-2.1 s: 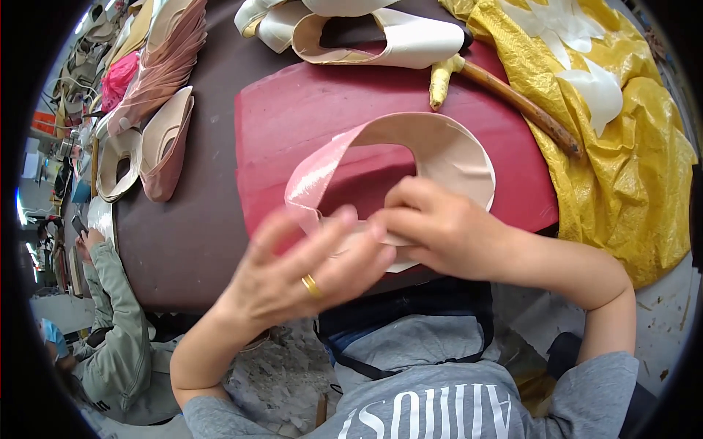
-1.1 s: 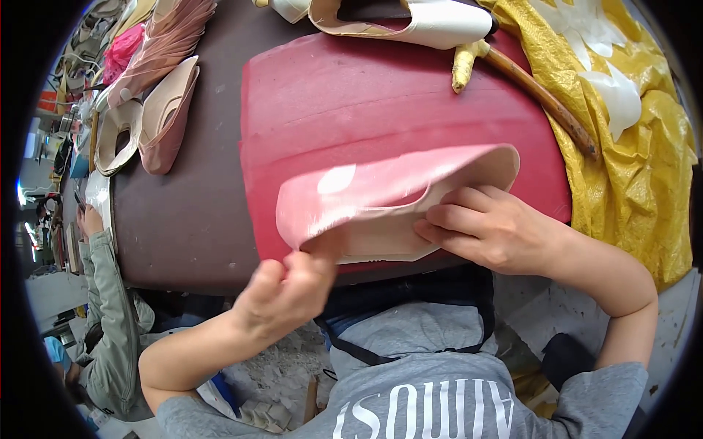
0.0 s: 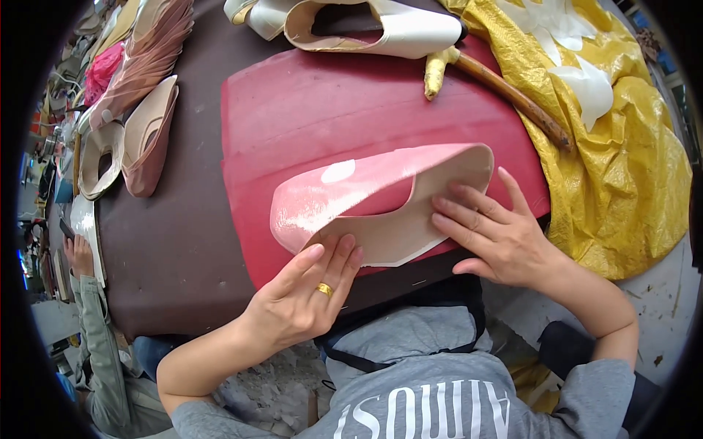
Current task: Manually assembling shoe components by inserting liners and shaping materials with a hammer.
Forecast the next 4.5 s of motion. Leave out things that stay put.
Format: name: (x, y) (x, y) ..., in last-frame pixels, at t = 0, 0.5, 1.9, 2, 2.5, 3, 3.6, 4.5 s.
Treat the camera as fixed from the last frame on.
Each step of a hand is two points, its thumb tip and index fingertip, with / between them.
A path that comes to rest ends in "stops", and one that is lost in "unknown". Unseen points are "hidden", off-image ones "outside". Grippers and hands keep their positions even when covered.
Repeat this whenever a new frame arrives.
glossy pink shoe upper: (382, 204) (396, 188) (345, 307) (342, 302) (358, 186) (353, 197) (288, 107) (332, 173)
left hand: (334, 269)/(359, 248) (386, 189)/(391, 152) (360, 254)/(330, 253) (363, 250)/(332, 255) (370, 270)/(382, 245) (363, 281)/(375, 258) (287, 237)/(285, 227) (346, 276)/(367, 249)
right hand: (441, 273)/(433, 222) (426, 277)/(416, 210) (390, 239)/(373, 232) (391, 237)/(375, 233) (439, 157)/(430, 119) (425, 260)/(414, 221) (457, 260)/(474, 190) (460, 235)/(447, 227)

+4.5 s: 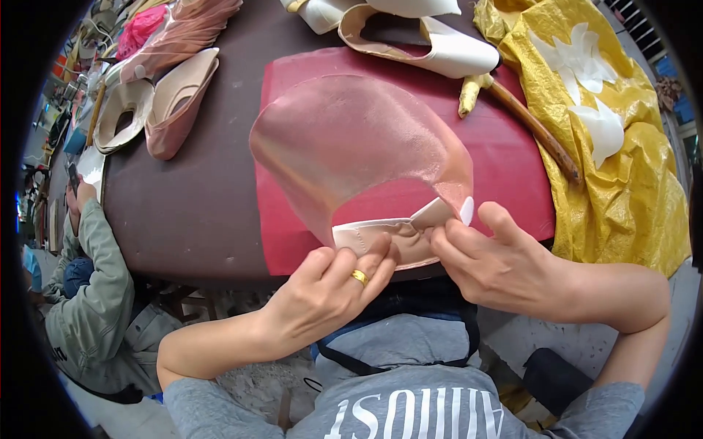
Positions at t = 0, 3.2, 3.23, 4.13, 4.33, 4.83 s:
glossy pink shoe upper: (362, 165) (384, 151) (383, 150) (421, 141) (410, 142) (391, 154)
left hand: (357, 265)/(383, 241) (391, 251)/(399, 212) (390, 251)/(399, 212) (351, 246)/(378, 217) (357, 255)/(389, 227) (359, 275)/(394, 242)
right hand: (472, 239)/(460, 230) (459, 221)/(436, 200) (456, 222)/(433, 199) (427, 268)/(417, 218) (426, 263)/(417, 222) (442, 256)/(428, 238)

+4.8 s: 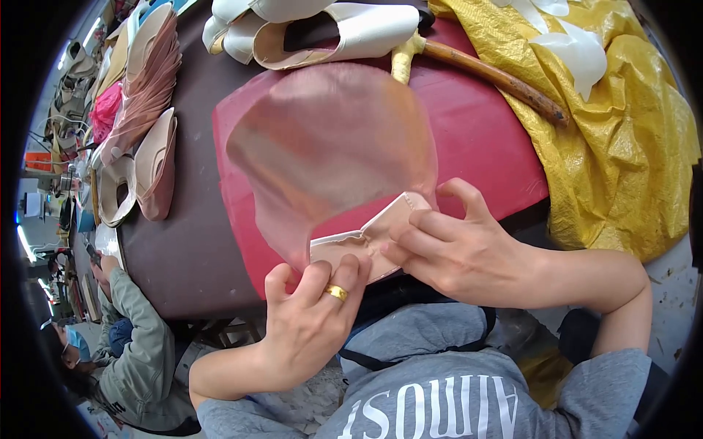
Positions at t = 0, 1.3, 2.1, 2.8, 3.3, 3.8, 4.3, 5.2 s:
glossy pink shoe upper: (335, 167) (247, 270) (220, 238) (240, 290) (317, 350) (245, 256) (348, 208) (315, 228)
hammer with yellow-taped head: (467, 66) (467, 66) (467, 66) (467, 66) (467, 66) (467, 66) (467, 66) (386, 162)
left hand: (338, 289)/(360, 252) (334, 269)/(342, 244) (329, 280)/(341, 269) (347, 285)/(358, 280) (332, 289)/(346, 286) (330, 272)/(334, 272) (263, 244)/(260, 224) (223, 211)/(250, 161)
right hand: (416, 254)/(392, 241) (410, 233)/(407, 206) (378, 239)/(378, 234) (368, 254)/(370, 249) (364, 262)/(368, 260) (378, 248)/(382, 245) (450, 148)/(441, 100) (395, 210)/(363, 187)

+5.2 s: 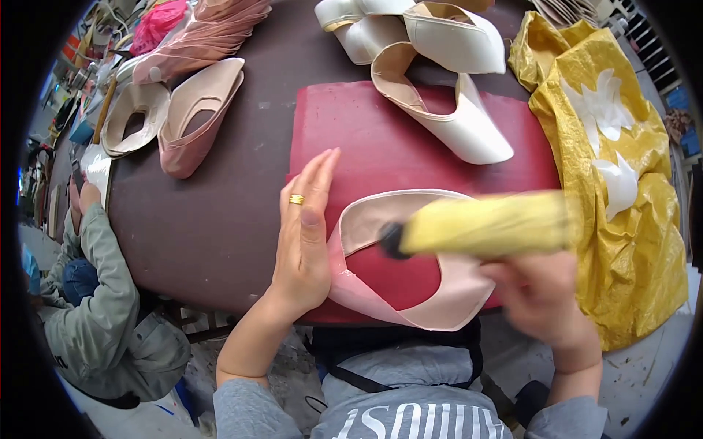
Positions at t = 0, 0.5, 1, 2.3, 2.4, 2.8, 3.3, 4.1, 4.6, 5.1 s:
glossy pink shoe upper: (409, 263) (416, 255) (414, 251) (418, 250) (415, 251) (428, 256) (531, 206) (496, 190) (481, 198) (462, 206)
hammer with yellow-taped head: (500, 230) (429, 240) (479, 228) (514, 298) (506, 296) (485, 353) (627, 272) (526, 236) (511, 245) (493, 260)
left hand: (312, 205)/(342, 157) (315, 207)/(324, 151) (330, 218)/(335, 154) (412, 334)/(432, 338) (411, 336)/(429, 341) (405, 344)/(419, 343) (496, 203)/(490, 176) (456, 196)/(442, 179) (434, 200)/(422, 173) (384, 230)/(364, 197)
right hand: (487, 271)/(477, 245) (441, 255)/(419, 224) (456, 240)/(444, 221) (505, 297)/(501, 277) (502, 304)/(499, 282) (482, 329)/(474, 306) (600, 304)/(621, 271) (486, 276)/(483, 245) (488, 268)/(490, 237) (472, 285)/(473, 261)

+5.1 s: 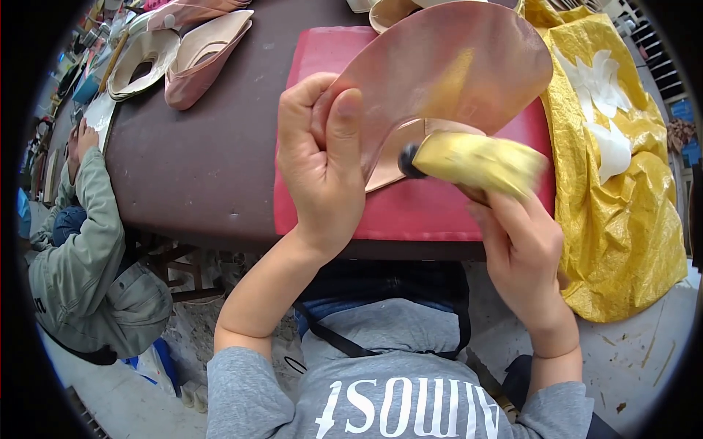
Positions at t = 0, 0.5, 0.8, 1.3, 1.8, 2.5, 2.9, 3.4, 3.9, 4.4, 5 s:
glossy pink shoe upper: (437, 86) (372, 98) (340, 158) (336, 185) (302, 235) (319, 221) (345, 151) (370, 187) (376, 168) (381, 172) (359, 163)
hammer with yellow-taped head: (479, 170) (446, 172) (460, 197) (445, 162) (445, 213) (448, 176) (539, 169) stops
left hand: (360, 99)/(345, 80) (286, 148)/(277, 137) (295, 196)/(275, 178) (293, 222)/(297, 201) (318, 209)/(325, 176) (293, 227)/(291, 209) (242, 183)/(277, 165) (247, 210)/(279, 190) (258, 215)/(298, 234) (292, 232)/(297, 249) (265, 272)/(211, 244)
right hand: (459, 207)/(457, 171) (451, 221)/(452, 191) (442, 226)/(437, 196) (461, 217)/(452, 188) (441, 216)/(429, 182) (462, 200)/(450, 170) (483, 140)/(484, 91) (479, 170)/(469, 130) (464, 103)/(441, 90) (427, 77)/(410, 63) (433, 99)/(407, 83)

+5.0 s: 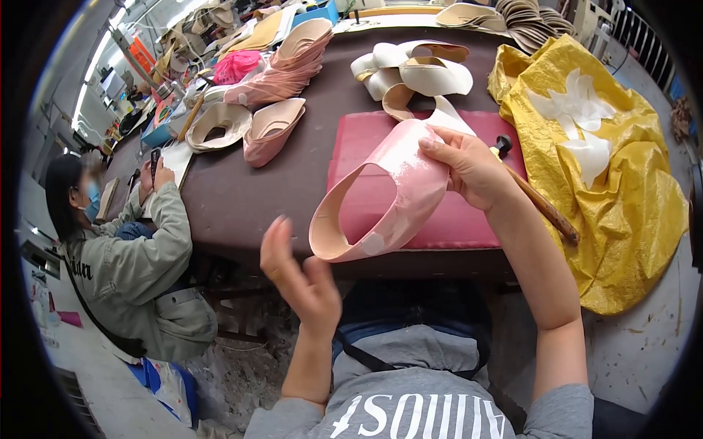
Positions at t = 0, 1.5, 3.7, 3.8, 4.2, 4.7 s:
glossy pink shoe upper: (384, 192) (406, 211) (231, 130) (215, 124) (269, 129) (259, 126)
left hand: (321, 246)/(289, 224) (388, 256)/(389, 260) (227, 144)/(232, 132) (215, 138)/(219, 126) (261, 170)/(259, 164) (375, 121)/(375, 78)
right hand: (421, 144)/(410, 141) (411, 240)/(405, 235) (449, 162)/(440, 156) (447, 165)/(439, 159) (425, 179)/(418, 176) (426, 83)/(430, 70)

